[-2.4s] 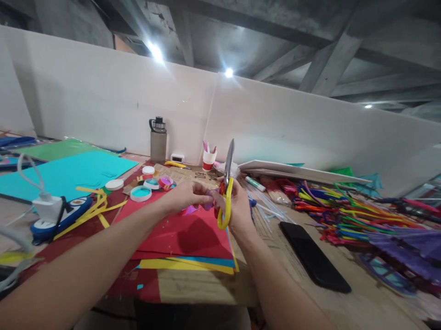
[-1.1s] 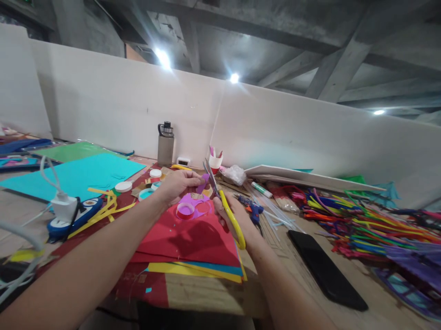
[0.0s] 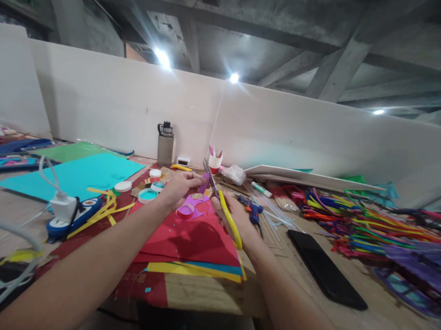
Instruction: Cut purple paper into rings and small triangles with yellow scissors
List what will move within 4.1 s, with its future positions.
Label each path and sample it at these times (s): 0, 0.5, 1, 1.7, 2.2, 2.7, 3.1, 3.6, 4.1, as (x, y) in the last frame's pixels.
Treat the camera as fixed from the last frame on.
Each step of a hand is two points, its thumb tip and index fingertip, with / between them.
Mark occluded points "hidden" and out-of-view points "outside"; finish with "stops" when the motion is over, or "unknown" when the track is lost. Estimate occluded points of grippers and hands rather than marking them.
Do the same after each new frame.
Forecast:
yellow-handled scissors: (220, 198) (220, 198) (220, 199) (220, 199) (218, 201) (216, 203) (216, 203) (216, 206) (226, 198)
small purple paper strip: (203, 183) (204, 183) (204, 183) (203, 184) (199, 184) (196, 186) (194, 188) (192, 190) (199, 198)
right hand: (211, 197)/(212, 203) (211, 196)/(211, 202) (210, 196)/(212, 203) (209, 200)/(213, 204) (207, 202)/(210, 207) (207, 205)/(213, 212) (206, 207)/(213, 213) (206, 212)/(212, 218) (212, 199)/(217, 198)

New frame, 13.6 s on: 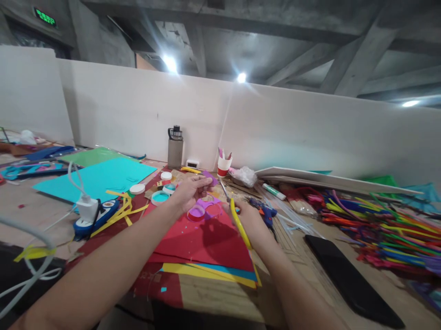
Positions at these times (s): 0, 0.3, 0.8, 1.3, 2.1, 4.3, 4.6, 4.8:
yellow-handled scissors: hidden (231, 214) (234, 216) (234, 220) (233, 229) stops
small purple paper strip: (209, 179) (212, 181) (209, 190) (184, 237) stops
purple paper sheet with round cutouts: (206, 206) (206, 206) (206, 206) (206, 206) (211, 203) (199, 200) (201, 197) (204, 191)
left hand: (213, 179)/(210, 181) (215, 182)/(212, 184) (211, 193)/(207, 195) (180, 235)/(183, 233) (197, 213)/(201, 199) (193, 202)/(193, 202) (193, 201)/(192, 200) (195, 188)/(192, 188)

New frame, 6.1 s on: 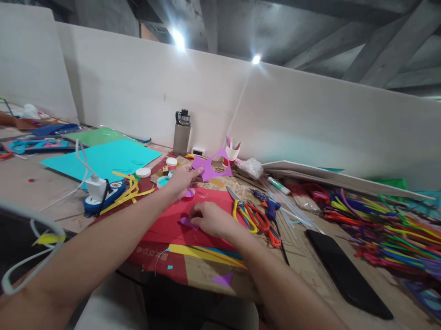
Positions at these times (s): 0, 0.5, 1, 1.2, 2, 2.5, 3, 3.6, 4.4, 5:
purple paper sheet with round cutouts: (210, 167) (209, 168) (213, 171) (213, 171) (214, 174) (215, 177) (215, 186) (216, 189) (215, 189) (212, 190)
left hand: (206, 169)/(203, 170) (204, 168)/(203, 170) (209, 171)/(210, 174) (210, 174)/(210, 173) (214, 176)/(211, 179) (210, 176)/(207, 180) (216, 190)/(215, 189) (217, 181)/(214, 188) (219, 186)/(210, 190) (217, 182)/(214, 185)
right hand: (190, 222)/(190, 224) (203, 196)/(204, 199) (221, 177)/(219, 180) (221, 177)/(220, 179) (221, 177)/(219, 181) (227, 174)/(225, 176) (222, 179)/(218, 180) (225, 175)/(222, 178) (218, 184)/(217, 187) (217, 184)/(215, 185)

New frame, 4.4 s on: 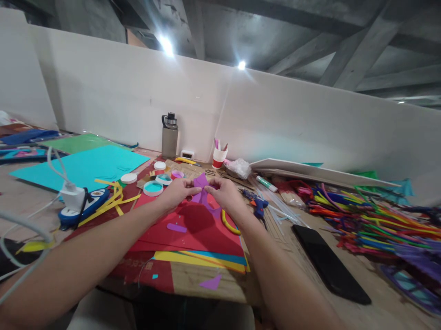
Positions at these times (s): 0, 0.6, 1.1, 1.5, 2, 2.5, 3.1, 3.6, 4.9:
purple paper sheet with round cutouts: (203, 192) (199, 193) (198, 181) stops
left hand: (205, 188)/(198, 193) (203, 185)/(202, 188) (196, 176)/(196, 179) (198, 176)/(197, 176) (199, 176)/(197, 180) (199, 176)/(198, 176) (198, 179)/(197, 182) (197, 175)/(195, 177) (199, 177)/(198, 178)
right hand: (205, 187)/(205, 190) (204, 187)/(203, 187) (211, 177)/(210, 181) (204, 182)/(203, 185) stops

